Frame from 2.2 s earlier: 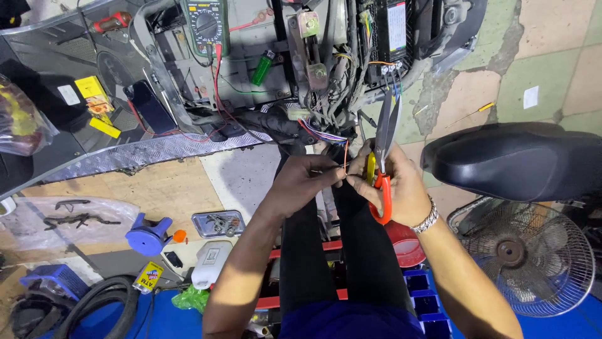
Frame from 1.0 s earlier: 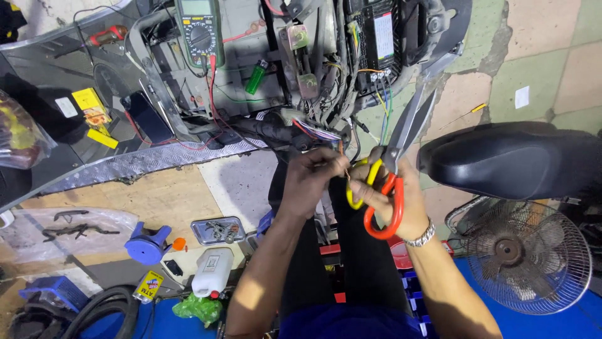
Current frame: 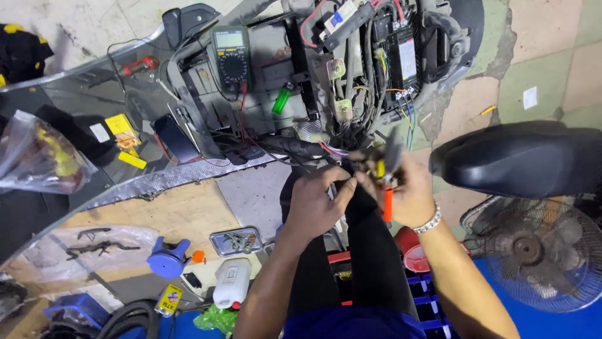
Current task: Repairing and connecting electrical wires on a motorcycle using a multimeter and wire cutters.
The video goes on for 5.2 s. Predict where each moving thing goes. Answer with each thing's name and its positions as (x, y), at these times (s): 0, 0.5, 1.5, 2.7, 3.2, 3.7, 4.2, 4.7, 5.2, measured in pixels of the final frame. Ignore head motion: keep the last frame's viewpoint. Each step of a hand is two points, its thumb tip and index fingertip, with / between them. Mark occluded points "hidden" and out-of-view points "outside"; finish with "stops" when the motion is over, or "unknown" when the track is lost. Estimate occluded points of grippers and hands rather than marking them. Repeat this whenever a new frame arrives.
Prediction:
scissors with red and yellow handles: (388, 169) (391, 154) (491, 166) outside outside outside outside outside outside
black cable with red wire tip: hidden (337, 171) hidden outside outside hidden hidden hidden hidden
left hand: (355, 179)/(348, 179) (338, 154)/(335, 153) (366, 99)/(361, 105) outside outside unknown
right hand: (358, 170)/(375, 155) (366, 153)/(385, 141) (469, 180)/(474, 165) outside outside outside outside outside outside

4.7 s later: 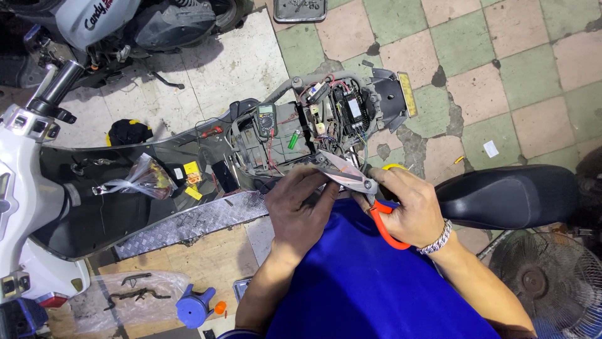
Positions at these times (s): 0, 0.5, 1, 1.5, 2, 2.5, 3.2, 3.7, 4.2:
scissors with red and yellow handles: (369, 186) (369, 188) (366, 192) (361, 195) (336, 196) (320, 198) (298, 199) (373, 171) (363, 120)
black cable with red wire tip: (331, 177) hidden hidden hidden (311, 189) (276, 182) (266, 187) (302, 149) (337, 140)
left hand: (337, 177)/(334, 180) (335, 181)/(333, 178) (332, 193)/(331, 186) (325, 203)/(325, 203) (314, 192)/(312, 195) (275, 181)/(280, 181) (263, 185)/(273, 185) (295, 150)/(301, 148) (333, 140)/(337, 141)
right hand: (359, 193)/(368, 176) (357, 197)/(370, 179) (355, 206)/(369, 181) (359, 215)/(365, 182) (318, 213)/(319, 201) (306, 207)/(317, 185) (282, 217)/(284, 210) (357, 166)/(371, 147) (361, 139)/(374, 116)

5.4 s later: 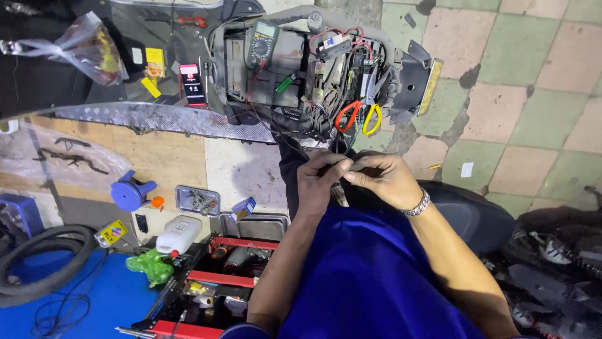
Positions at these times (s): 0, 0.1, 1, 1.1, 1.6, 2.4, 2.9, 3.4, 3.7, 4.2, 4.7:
black cable with red wire tip: (348, 169) (348, 171) (351, 161) (354, 164) (360, 165) (363, 174) (320, 139) (325, 95) (331, 92) stops
left hand: (344, 158)/(345, 154) (347, 162)/(346, 156) (345, 143)/(352, 123) (348, 146)/(358, 123) (355, 154)/(365, 118) (357, 172)/(362, 160) (313, 133)/(311, 130) (321, 89)/(319, 85) (329, 86)/(327, 79) (331, 85)/(328, 81) (335, 89)/(334, 81)
right hand: (345, 176)/(348, 172) (345, 179)/(351, 174) (362, 178)/(366, 183) (365, 179)/(367, 181) (375, 179)/(376, 183) (369, 183)/(371, 173) (353, 164)/(350, 161) (337, 121)/(336, 122) (337, 114)/(337, 112) stops

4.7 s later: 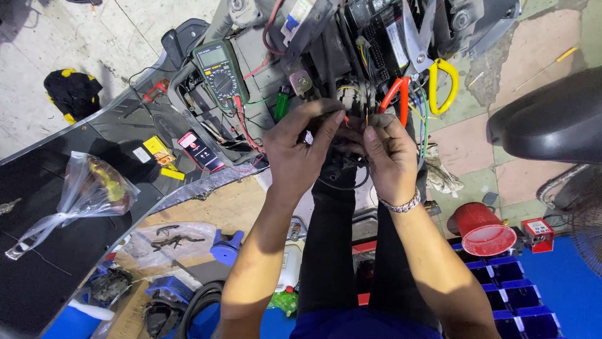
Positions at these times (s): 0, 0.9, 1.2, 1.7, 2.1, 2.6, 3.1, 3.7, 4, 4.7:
thin orange wire: (366, 121) (365, 119) (365, 118) (377, 121) (389, 119) (389, 100) (379, 118) (375, 116) (375, 117) (374, 121)
black cable with red wire tip: (345, 119) (342, 116) (345, 118) (355, 127) (354, 129) (368, 126) (370, 127) (376, 128) (377, 128) (372, 127)
left hand: (344, 109)/(335, 98) (337, 110)/(338, 102) (342, 112)/(343, 104) (356, 121)/(348, 109) (353, 128)/(341, 119) (361, 116)/(357, 114) (363, 116)/(360, 108) (365, 118)/(362, 104) (368, 120)/(364, 106) (367, 121)/(365, 115)
right hand: (371, 129)/(367, 126) (370, 128)/(367, 126) (371, 129)/(366, 125) (380, 131)/(375, 130) (396, 131)/(396, 125) (392, 110)/(390, 101) (380, 117)/(380, 109) (377, 118)/(378, 108) (374, 118)/(375, 114) (374, 112)/(371, 118)

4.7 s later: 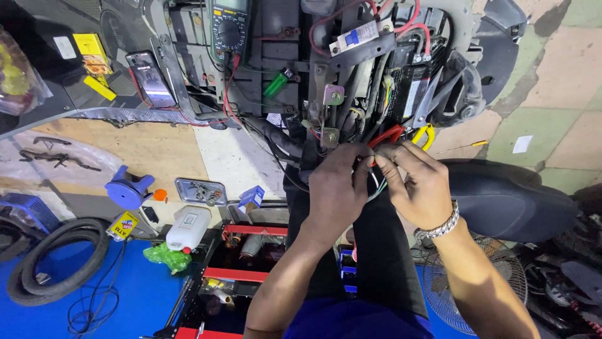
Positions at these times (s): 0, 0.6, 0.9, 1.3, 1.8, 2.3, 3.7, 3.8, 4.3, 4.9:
thin orange wire: (374, 160) (387, 167) (378, 164) (374, 170) (369, 177) (363, 185) (364, 180) (364, 183) (361, 178) hidden
black cable with red wire tip: (371, 164) (375, 164) (373, 166) (378, 166) (365, 184) (350, 180) (352, 179) (351, 181) (347, 178) (329, 175)
left hand: (368, 156)/(368, 150) (371, 156)/(374, 151) (371, 158)/(371, 151) (375, 166)/(375, 157) (364, 187)/(366, 178) (346, 181)/(347, 173) (341, 189)/(350, 175) (344, 188)/(351, 177) (343, 190)/(347, 177) (328, 179)/(324, 185)
right hand: (379, 154)/(374, 157) (381, 169)/(390, 157) (382, 163)/(380, 159) (383, 163)/(379, 171) (369, 181)/(363, 188) (351, 186)/(344, 163) (359, 181)/(355, 175) (358, 183)/(355, 178) (356, 180)/(350, 180) (333, 183)/(328, 182)

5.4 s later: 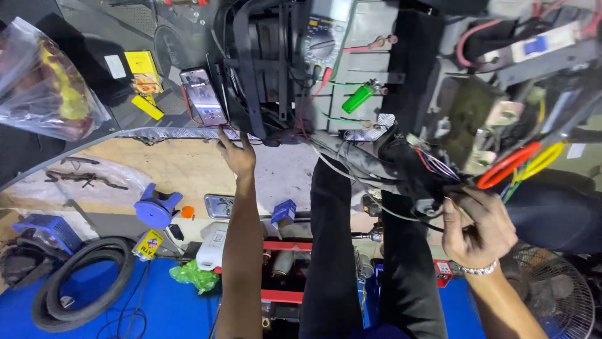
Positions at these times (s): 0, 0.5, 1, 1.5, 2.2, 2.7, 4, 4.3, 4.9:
thin orange wire: hidden (463, 217) (465, 220) (464, 217) (463, 217) (464, 220) (492, 217) (504, 210) (508, 210)
black cable with red wire tip: (444, 198) (443, 195) (443, 197) (444, 196) (443, 196) (443, 197) (466, 199) (474, 203) (495, 213)
left hand: (242, 133)/(218, 125) (240, 125)/(212, 120) (236, 125)/(210, 120) (239, 126)/(216, 118) (241, 126)/(220, 118) (225, 127)/(206, 123) (236, 145)/(219, 139) (441, 218)/(443, 200) (485, 209)/(482, 211)
right hand: (451, 201)/(455, 200) (449, 201)/(455, 199) (448, 202)/(454, 200) (448, 201)/(455, 201) (447, 200)/(453, 200) (446, 201)/(452, 201) (473, 202)/(478, 201) (481, 206)/(485, 200) (504, 215)/(505, 210)

